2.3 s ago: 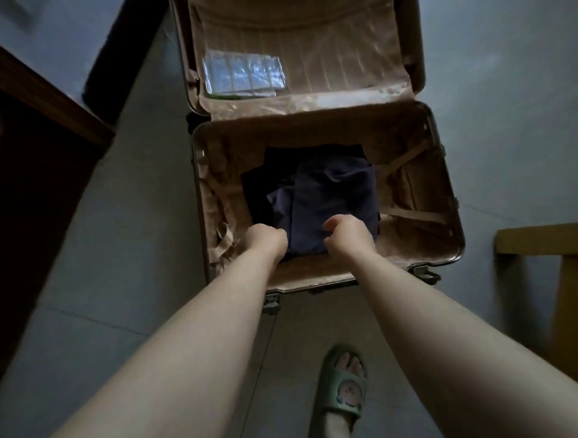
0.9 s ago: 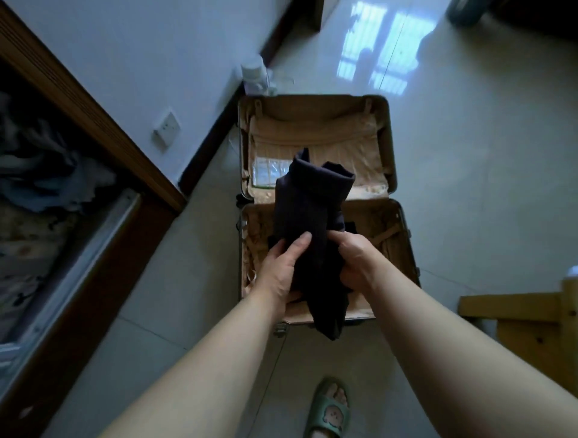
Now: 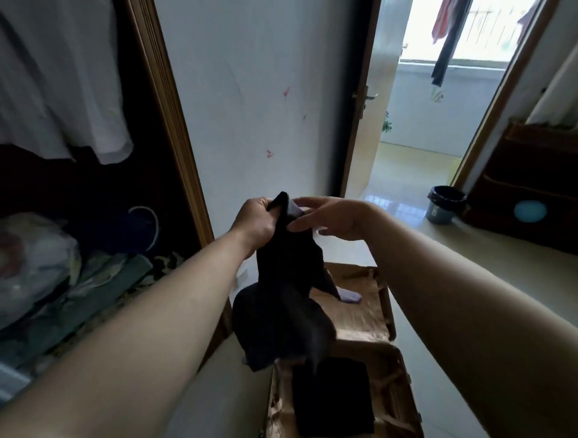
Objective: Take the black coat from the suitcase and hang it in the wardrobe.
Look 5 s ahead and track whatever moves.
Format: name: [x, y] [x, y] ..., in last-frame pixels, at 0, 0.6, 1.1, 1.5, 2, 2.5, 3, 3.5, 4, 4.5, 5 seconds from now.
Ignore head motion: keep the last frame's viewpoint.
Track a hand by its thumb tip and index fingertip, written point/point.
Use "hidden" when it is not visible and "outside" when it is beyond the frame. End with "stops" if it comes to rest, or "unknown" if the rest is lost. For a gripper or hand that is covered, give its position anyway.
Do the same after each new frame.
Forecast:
black short-sleeved coat: [284, 289] [154, 223] [20, 145] outside outside outside outside outside [27, 136] [67, 156] [47, 178]
pink plastic hanger: hidden hidden outside outside outside outside outside outside outside outside [110, 6]
left hand: [290, 195]/[291, 218] [76, 142]/[71, 142] outside outside outside outside outside outside outside [16, 42]/[20, 42] outside
right hand: [290, 231]/[286, 212] [125, 64]/[125, 73] outside outside outside outside outside outside outside outside outside/[144, 8]

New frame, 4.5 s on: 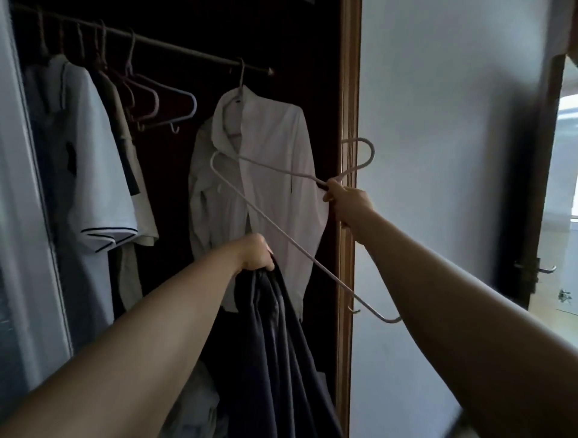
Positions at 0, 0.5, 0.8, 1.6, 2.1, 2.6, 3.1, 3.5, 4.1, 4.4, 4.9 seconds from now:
black short-sleeved coat: [271, 357] [253, 379] [254, 366] [328, 349] [275, 333] [253, 315] [240, 331] [266, 334] [293, 308] [286, 297] [275, 237]
pink plastic hanger: [307, 217] [364, 264] [391, 274] [350, 263] [317, 221] [298, 186] [237, 212] [246, 231] [281, 203] [270, 200] [250, 152]
left hand: [274, 269]/[273, 264] [253, 251]/[246, 254] [246, 227]/[226, 236] [322, 221]/[330, 217] [286, 183]/[289, 178] [265, 155]/[267, 142] [209, 167]/[219, 164] [226, 191]/[238, 189] [256, 180]/[258, 171] [249, 175]/[256, 173] [216, 158]/[209, 152]
right hand: [327, 182]/[322, 202] [368, 227]/[372, 246] [377, 229]/[388, 250] [348, 223]/[350, 237] [369, 268]/[370, 263] [291, 278]/[294, 257] [336, 252]/[332, 256] [339, 221]/[330, 223] [327, 190]/[323, 186] [312, 190]/[311, 192] [294, 130]/[294, 131]

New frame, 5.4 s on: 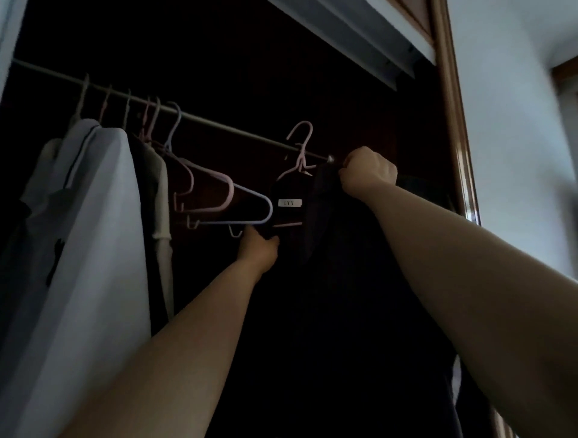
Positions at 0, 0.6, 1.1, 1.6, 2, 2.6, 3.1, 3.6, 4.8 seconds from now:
black short-sleeved coat: [321, 303] [288, 284] [272, 301] [280, 303] [288, 306] [293, 300] [292, 299] [292, 302] [293, 305]
pink plastic hanger: [296, 190] [265, 193] stops
left hand: [278, 235]/[259, 218] [256, 248]/[236, 240] [233, 293]/[223, 282] [256, 311]/[248, 322] [268, 321]/[266, 314] [274, 325]/[273, 337] [275, 326]/[272, 323] [279, 318]/[275, 322] [276, 327]/[280, 332]
right hand: [348, 169]/[346, 170] [305, 171]/[307, 171] [297, 230]/[300, 213] [271, 301]/[273, 295] [287, 323]/[286, 327] [285, 325]/[283, 326] [286, 322]/[283, 324] [284, 318]/[287, 320] [291, 357]/[291, 348]

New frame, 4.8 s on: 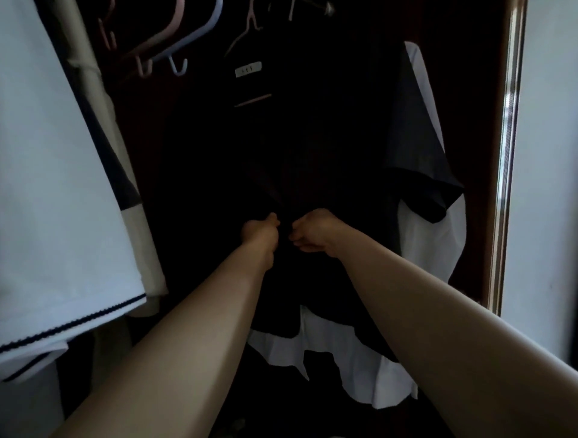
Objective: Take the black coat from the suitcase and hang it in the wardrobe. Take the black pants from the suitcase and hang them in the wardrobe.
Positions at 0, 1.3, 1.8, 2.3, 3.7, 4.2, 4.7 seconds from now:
black short-sleeved coat: [289, 190] hidden hidden hidden hidden hidden [324, 144]
left hand: [272, 212]/[278, 219] outside outside outside outside unknown
right hand: [291, 238]/[290, 231] outside unknown

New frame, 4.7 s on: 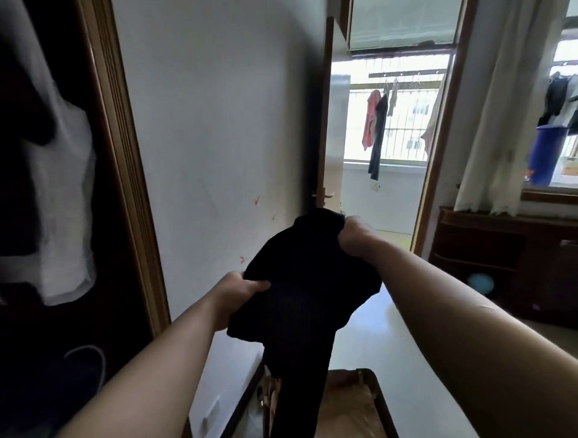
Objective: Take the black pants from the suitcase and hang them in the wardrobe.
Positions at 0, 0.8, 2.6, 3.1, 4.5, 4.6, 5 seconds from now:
black pants: [303, 294] [50, 241] outside outside [1, 227] [1, 227] [1, 306]
left hand: [269, 287]/[270, 289] outside/[29, 124] outside outside outside [1, 34]/[50, 54] [32, 129]/[49, 138]
right hand: [342, 234]/[340, 238] [81, 158]/[81, 143] outside outside [84, 180]/[100, 211] [71, 175]/[85, 206] [138, 147]/[141, 177]

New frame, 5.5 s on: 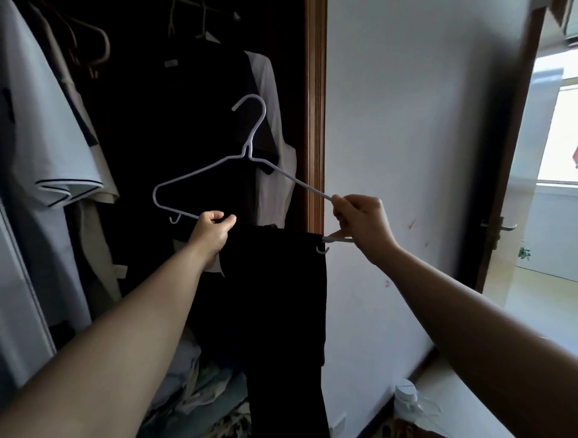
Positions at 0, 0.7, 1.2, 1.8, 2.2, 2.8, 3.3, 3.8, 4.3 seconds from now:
black pants: [275, 316] [307, 320] [329, 314] [336, 317] [335, 309] [307, 297] [271, 281] [277, 293] [233, 238]
light blue plastic hanger: [248, 191] [286, 190] [315, 176] [321, 178] [321, 177] [301, 183] [279, 163] [276, 155] [215, 123]
left hand: [236, 213]/[222, 213] [262, 250]/[274, 239] [297, 228]/[292, 245] [302, 238]/[301, 246] [306, 193]/[298, 221] [273, 161]/[271, 183] [228, 163]/[228, 162] [292, 208]/[292, 192] [247, 159]/[244, 167]
right hand: [334, 198]/[335, 220] [319, 162]/[319, 179] [347, 148]/[346, 163] [354, 151]/[357, 167] [355, 160]/[359, 178] [339, 153]/[361, 175] [318, 146]/[330, 172] [303, 129]/[313, 140] [298, 115]/[298, 126]

